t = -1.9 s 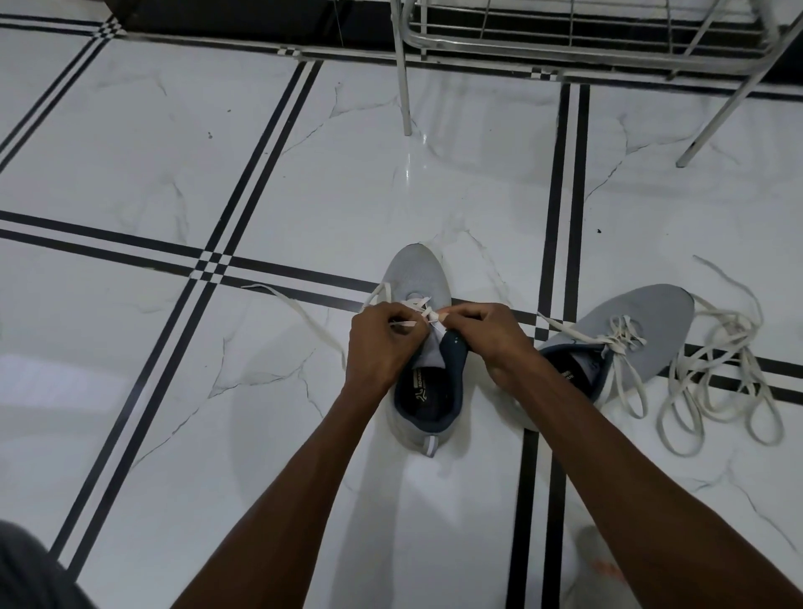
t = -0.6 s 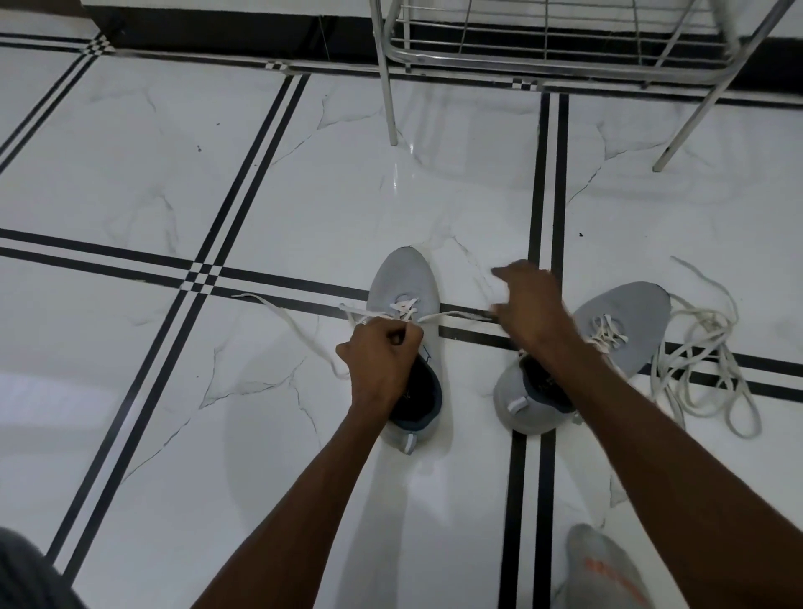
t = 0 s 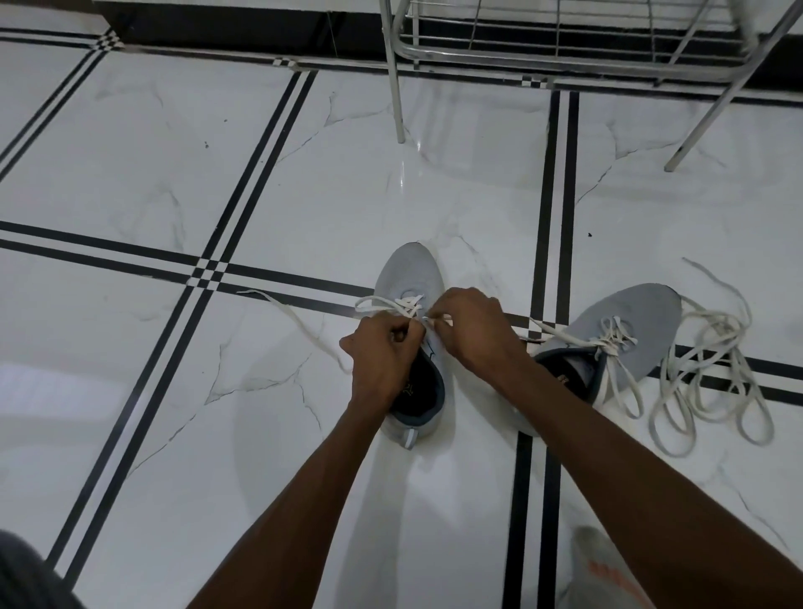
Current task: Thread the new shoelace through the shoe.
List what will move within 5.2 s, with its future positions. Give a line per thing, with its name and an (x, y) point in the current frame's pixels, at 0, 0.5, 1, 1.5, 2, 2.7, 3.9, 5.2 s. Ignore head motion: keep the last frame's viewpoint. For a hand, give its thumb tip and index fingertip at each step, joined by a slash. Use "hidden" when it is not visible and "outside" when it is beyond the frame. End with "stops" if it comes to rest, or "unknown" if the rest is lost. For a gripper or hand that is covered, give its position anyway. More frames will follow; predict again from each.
white shoelace: (412, 309) (413, 310) (405, 310) (427, 286) (445, 279) (410, 297) (403, 316) (389, 315)
left hand: (415, 317)/(411, 346) (409, 319)/(407, 346) (389, 317)/(388, 312) (415, 274)/(402, 253) (447, 274)/(447, 249) (406, 337)/(392, 326) (382, 319)/(391, 318) (333, 323)/(326, 317)
right hand: (436, 319)/(433, 325) (482, 325)/(477, 331) (447, 322)/(450, 326) (478, 281)/(472, 284) (465, 270)/(460, 274) (437, 273)/(432, 267) (412, 321)/(417, 329) (417, 326)/(411, 331)

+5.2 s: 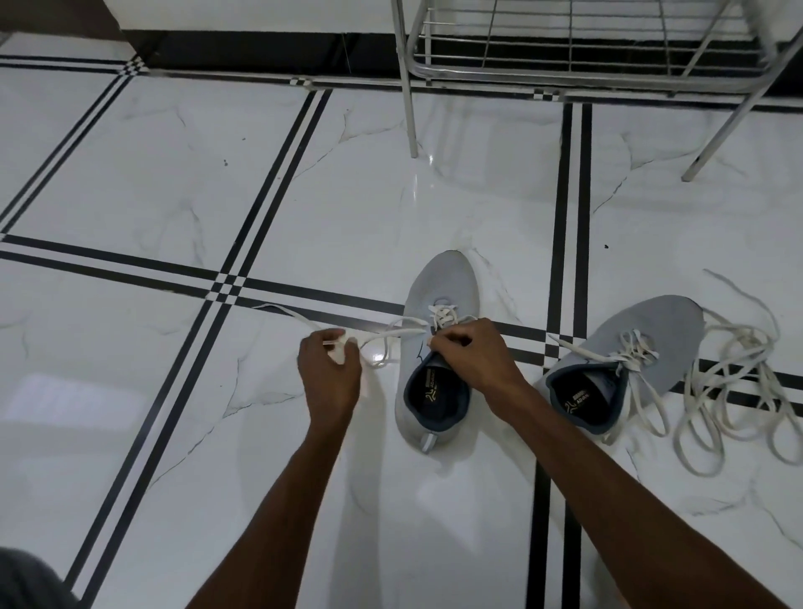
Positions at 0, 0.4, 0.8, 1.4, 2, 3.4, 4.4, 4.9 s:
white shoelace: (404, 329) (404, 332) (403, 334) (399, 332) (421, 326) (433, 320) stops
left hand: (349, 337)/(342, 331) (334, 336)/(335, 339) (354, 342)/(356, 345) (350, 349)/(355, 362) (412, 269)/(424, 278) (408, 300)/(424, 288) (436, 333)/(438, 332) (437, 331)/(438, 328)
right hand: (433, 341)/(427, 345) (434, 342)/(429, 344) (436, 345)/(429, 349) (435, 344)/(429, 349) (465, 279)/(438, 306) (434, 356)/(455, 361) (466, 333)/(453, 332) (461, 330)/(449, 333)

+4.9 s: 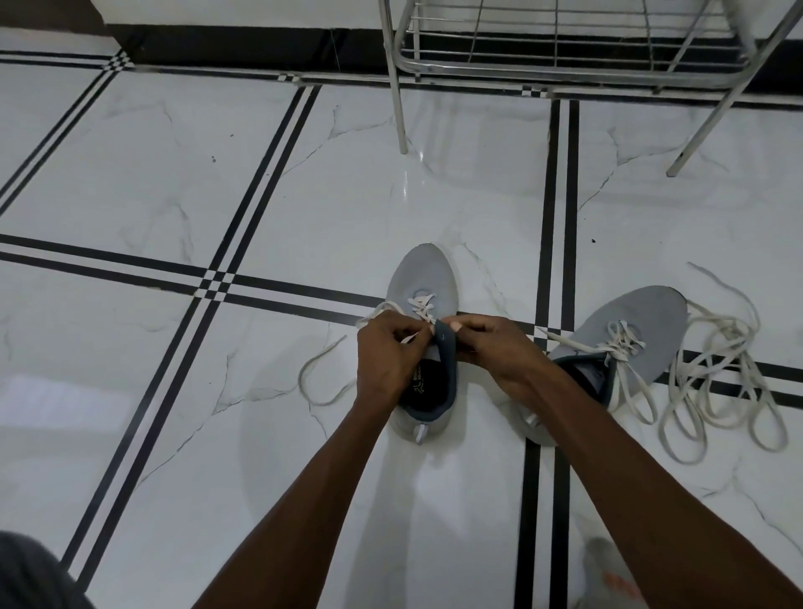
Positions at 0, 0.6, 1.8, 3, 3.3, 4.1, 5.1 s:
grey sneaker with blue lining: (423, 344) (418, 336) (414, 330) (416, 333) (416, 333) (420, 332) (413, 332)
white shoelace: (418, 311) (418, 307) (419, 305) (419, 306) (419, 304) (450, 281) (410, 310)
left hand: (426, 325)/(427, 322) (426, 327)/(422, 353) (424, 327)/(427, 344) (395, 317)/(390, 306) (406, 303)/(402, 310) (443, 257)/(445, 261) (394, 325)/(394, 323)
right hand: (449, 323)/(438, 327) (473, 314)/(467, 319) (517, 332)/(514, 328) (447, 328)/(448, 330) (458, 311)/(455, 316) (502, 259)/(508, 262) (416, 304)/(407, 305)

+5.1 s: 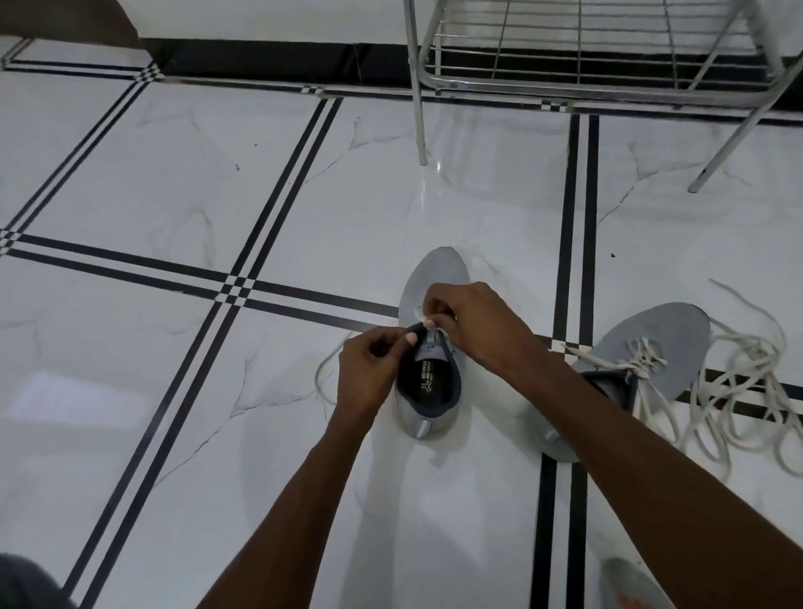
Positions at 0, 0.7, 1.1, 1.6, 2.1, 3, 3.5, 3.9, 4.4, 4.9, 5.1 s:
white shoelace: (429, 321) (428, 317) (434, 312) (440, 314) (417, 322) (409, 317) (411, 318) (419, 316) (424, 318) (425, 314) (432, 298)
left hand: (413, 336)/(413, 333) (405, 334)/(413, 330) (403, 338)/(416, 335) (412, 332)/(417, 332) (366, 346)/(357, 337) (386, 343)/(381, 340) (404, 341)/(406, 341) (404, 338)/(387, 311) (409, 343)/(411, 354) (396, 295)/(402, 309) (410, 265)/(421, 280)
right hand: (436, 316)/(426, 316) (422, 330)/(424, 336) (419, 337)/(424, 334) (421, 334)/(427, 341) (430, 340)/(431, 339) (429, 337)/(441, 337) (419, 342)/(431, 344) (435, 340)/(441, 338) (438, 343)/(445, 345) (453, 311)/(463, 346) (450, 267)/(443, 292)

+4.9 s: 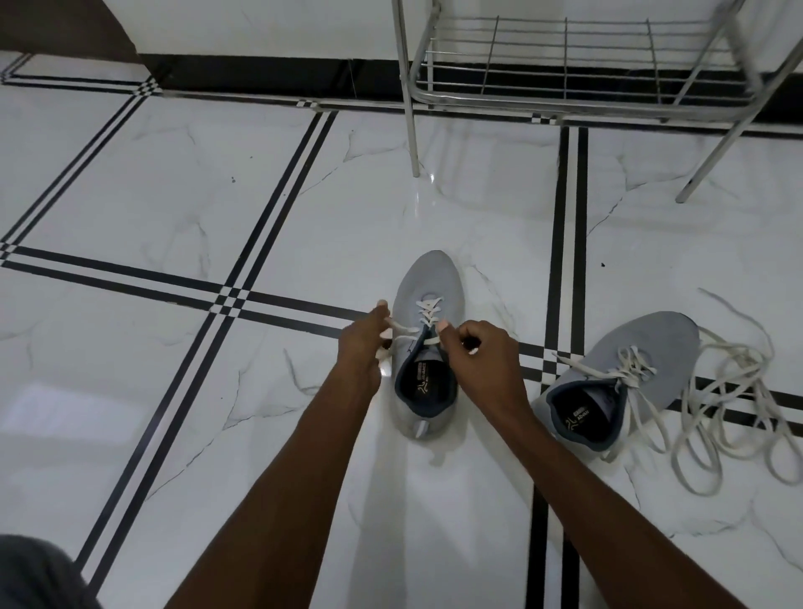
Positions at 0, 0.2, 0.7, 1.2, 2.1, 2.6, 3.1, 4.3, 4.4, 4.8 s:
white shoelace: (417, 323) (423, 307) (428, 306) (429, 304) (425, 316) stops
left hand: (388, 304)/(395, 318) (401, 275)/(413, 289) (377, 312)/(390, 318) (419, 265)/(424, 259) (415, 329)/(410, 326) (407, 329)/(407, 337) (383, 308)/(392, 317) (437, 336)/(438, 336) (435, 336)/(437, 335) (431, 335)/(430, 347)
right hand: (444, 320)/(454, 355) (441, 277)/(434, 301) (495, 232)/(481, 234) (434, 263)/(424, 267) (430, 336)/(448, 321) (436, 340)/(438, 334) (443, 333)/(440, 329) (454, 330)/(449, 334) (457, 329)/(448, 334) (448, 335)/(441, 336)

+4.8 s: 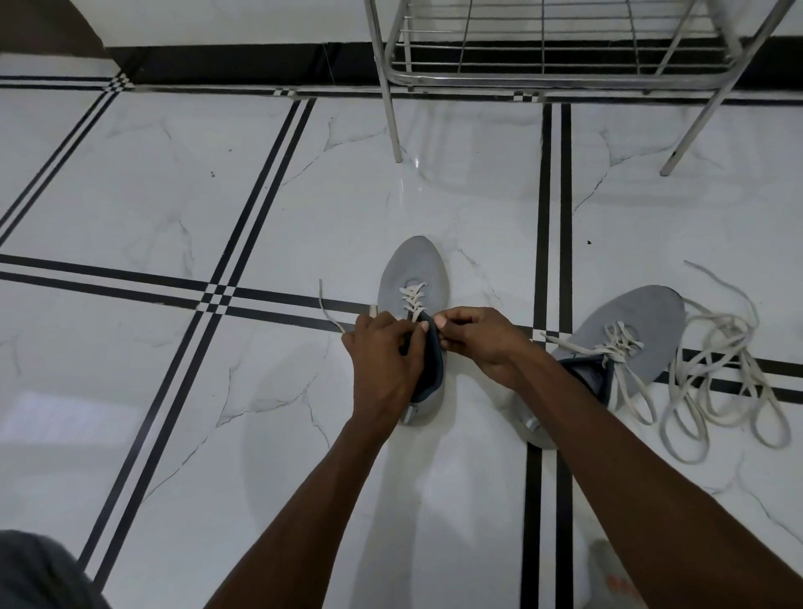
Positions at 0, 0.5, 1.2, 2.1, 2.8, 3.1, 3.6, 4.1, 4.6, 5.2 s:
white shoelace: (413, 301) (416, 305) (418, 304) (422, 303) (419, 292) (423, 288) (424, 289) (417, 298) (419, 300) (428, 308)
left hand: (418, 322)/(418, 334) (415, 322)/(423, 343) (416, 320)/(424, 346) (404, 305)/(393, 316) (397, 262)/(417, 273) (407, 281)/(414, 271) (417, 289)/(407, 257) (409, 290)/(402, 275) (396, 296)/(406, 292) (410, 318)/(409, 321)
right hand: (436, 322)/(429, 323) (514, 302)/(506, 308) (447, 321)/(440, 310) (449, 314)/(455, 325) (436, 279)/(427, 266) (429, 280)/(437, 277) (424, 274)/(423, 275) (419, 298)/(417, 294) (432, 294)/(438, 292) (439, 311)/(447, 303)

